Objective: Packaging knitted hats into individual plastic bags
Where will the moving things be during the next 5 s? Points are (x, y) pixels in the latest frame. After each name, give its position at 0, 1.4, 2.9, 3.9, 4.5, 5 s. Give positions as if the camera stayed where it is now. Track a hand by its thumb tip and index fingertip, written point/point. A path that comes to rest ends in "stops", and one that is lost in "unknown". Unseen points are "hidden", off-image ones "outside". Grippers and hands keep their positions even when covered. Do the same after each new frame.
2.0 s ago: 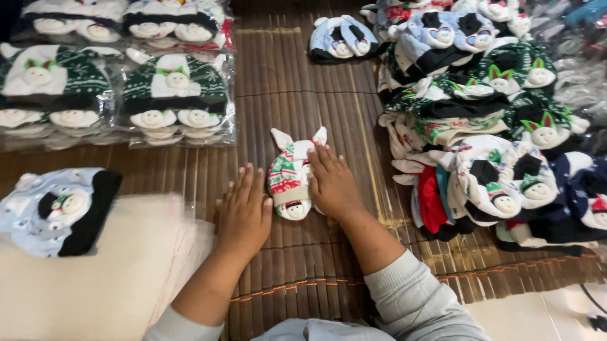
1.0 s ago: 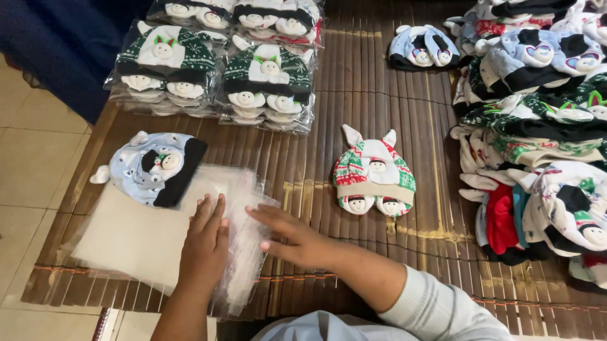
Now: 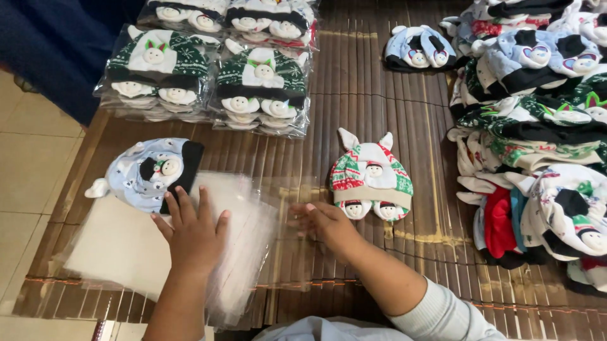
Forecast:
red, green and white knitted hat with booties: (371, 178) (376, 178) (380, 166) (381, 176) (434, 164) (432, 163)
clear plastic bag: (266, 227) (303, 218) (291, 198) (290, 216) (341, 198) (356, 160)
left hand: (225, 213)/(201, 191) (308, 214)/(303, 177) (380, 200)/(377, 192) (297, 248)/(293, 216) (348, 243)/(352, 210) (360, 202)/(362, 173)
right hand: (309, 205)/(293, 206) (394, 189)/(414, 180) (384, 198)/(393, 170) (391, 211)/(396, 181) (433, 194)/(454, 170) (429, 191)/(452, 168)

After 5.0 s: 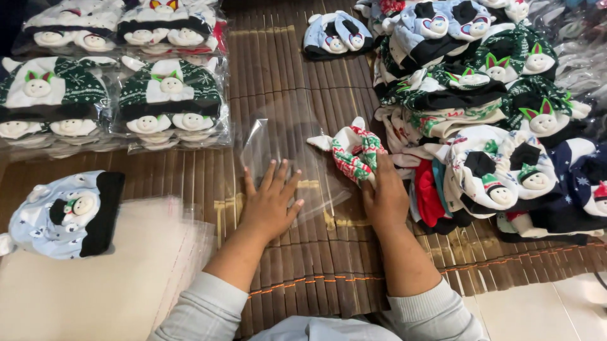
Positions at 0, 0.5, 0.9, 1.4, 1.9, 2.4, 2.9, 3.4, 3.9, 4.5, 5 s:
red, green and white knitted hat with booties: (358, 152) (358, 151) (364, 151) (380, 183) (361, 237) (339, 242) (345, 217) (347, 226) (354, 204) (344, 206) (338, 197)
clear plastic bag: (289, 161) (287, 159) (284, 150) (275, 146) (283, 150) (281, 144) (283, 146) (286, 147) (281, 144) (281, 146) (292, 153)
left hand: (302, 202)/(298, 173) (313, 217)/(304, 190) (304, 203)/(300, 200) (301, 202)/(303, 202) (305, 198)/(307, 188) (297, 189)/(300, 179) (299, 190)/(302, 178) (309, 194)/(316, 191) (306, 195)/(311, 180) (303, 185)/(304, 191) (323, 201)/(329, 179)
right hand: (364, 178)/(379, 154) (366, 179)/(382, 151) (370, 179)/(388, 150) (398, 214)/(408, 176) (403, 265)/(387, 222) (375, 268)/(361, 224) (372, 241)/(368, 208) (375, 253)/(370, 215) (364, 226)/(380, 197) (350, 232)/(366, 200) (340, 227)/(363, 195)

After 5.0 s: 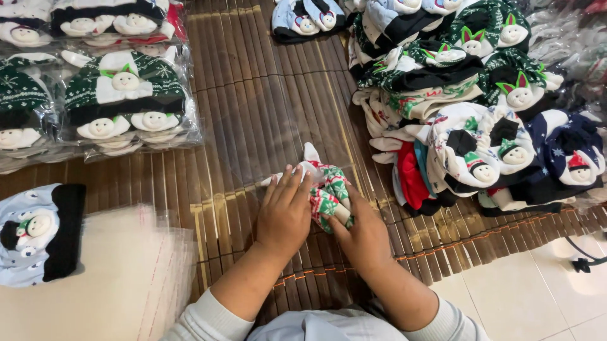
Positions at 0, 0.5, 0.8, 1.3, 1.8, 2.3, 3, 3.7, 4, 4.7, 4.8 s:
red, green and white knitted hat with booties: (322, 189) (315, 177) (308, 177) (305, 179) (301, 178) (293, 162) (289, 154) (287, 152) (291, 151) (288, 160) (290, 165)
clear plastic bag: (270, 147) (290, 149) (298, 165) (296, 172) (296, 173) (294, 169) (290, 166) (294, 167) (299, 167) (293, 183) (295, 187)
left hand: (307, 195)/(311, 172) (327, 205)/(328, 179) (351, 228)/(351, 202) (337, 224)/(336, 198) (342, 233)/(348, 209) (340, 227)/(349, 208) (338, 230)/(347, 210) (302, 222)/(301, 193) (273, 198)/(251, 186) (248, 200)/(234, 177) (245, 204)/(237, 180)
right hand: (326, 220)/(348, 184) (331, 219)/(347, 187) (330, 219)/(338, 187) (329, 231)/(333, 201) (310, 225)/(304, 197) (302, 213)/(290, 188) (297, 211)/(288, 185) (350, 275)/(338, 266) (364, 175)/(366, 164) (353, 194)/(351, 176) (349, 204)/(347, 184)

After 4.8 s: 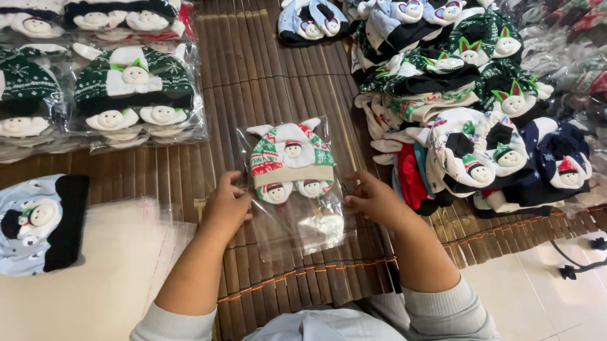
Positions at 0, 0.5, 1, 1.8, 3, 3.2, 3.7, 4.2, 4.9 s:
clear plastic bag: (296, 184) (295, 186) (295, 188) (294, 188) (296, 188) (295, 190) (296, 187) (295, 185) (291, 159)
left hand: (247, 198)/(239, 175) (292, 155)/(283, 126) (293, 166)/(282, 138) (290, 160)/(277, 132) (251, 212)/(249, 215) (253, 220)/(252, 219) (251, 221)/(252, 216) (248, 214)/(252, 212) (242, 203)/(242, 203)
right hand: (349, 201)/(347, 182) (298, 149)/(296, 126) (298, 161)/(294, 136) (298, 155)/(303, 129) (341, 196)/(341, 195) (342, 204)/(342, 200) (348, 203)/(347, 200) (350, 200)/(348, 197) (349, 195)/(350, 187)

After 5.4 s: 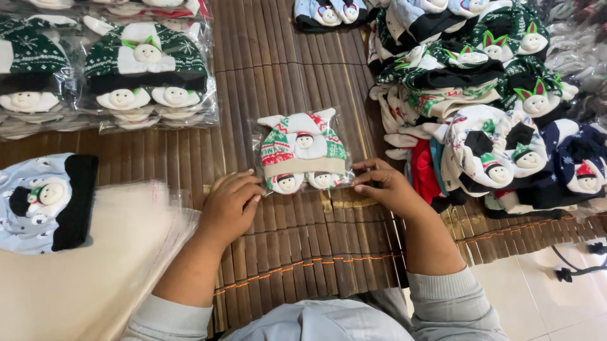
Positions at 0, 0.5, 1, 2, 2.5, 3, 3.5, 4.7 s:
left hand: (260, 196)/(261, 194) (260, 196)/(257, 195) (260, 192)/(257, 191) (281, 163)/(278, 145) (316, 149)/(300, 118) (314, 149)/(298, 123) (311, 147)/(297, 124) (307, 144)/(295, 123)
right hand: (355, 191)/(353, 183) (355, 186)/(356, 185) (357, 195)/(358, 191) (346, 147)/(353, 132) (304, 149)/(308, 123) stops

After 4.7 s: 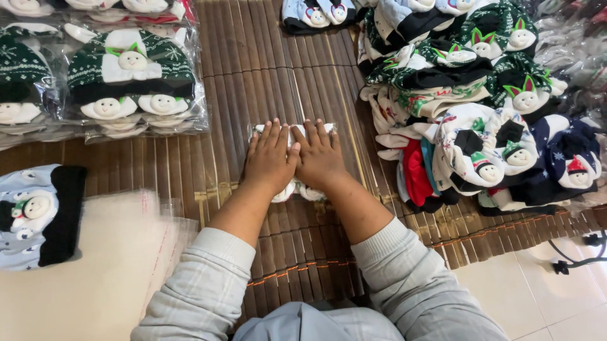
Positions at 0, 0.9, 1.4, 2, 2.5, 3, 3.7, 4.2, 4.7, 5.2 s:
red, green and white knitted hat with booties: (294, 161) (292, 160) (292, 161) (299, 160) (296, 160) (295, 158) (296, 168) (287, 185) (216, 113) (145, 61)
clear plastic bag: (294, 161) (292, 160) (292, 161) (299, 160) (296, 160) (295, 158) (295, 169) (287, 185) (216, 114) (145, 63)
left hand: (297, 147)/(285, 127) (298, 151)/(277, 125) (299, 153)/(276, 127) (298, 147)/(290, 121) (294, 152)/(289, 128) (292, 149)/(280, 124) (222, 171)/(211, 168) (265, 185)/(259, 182) (172, 126)/(165, 111) (97, 64)/(77, 53)
right hand: (294, 150)/(296, 129) (289, 157)/(294, 127) (291, 157)/(295, 131) (301, 149)/(302, 121) (298, 152)/(294, 127) (298, 150)/(293, 126) (304, 210)/(294, 176) (298, 236)/(283, 201) (306, 214)/(310, 175) (299, 220)/(305, 181)

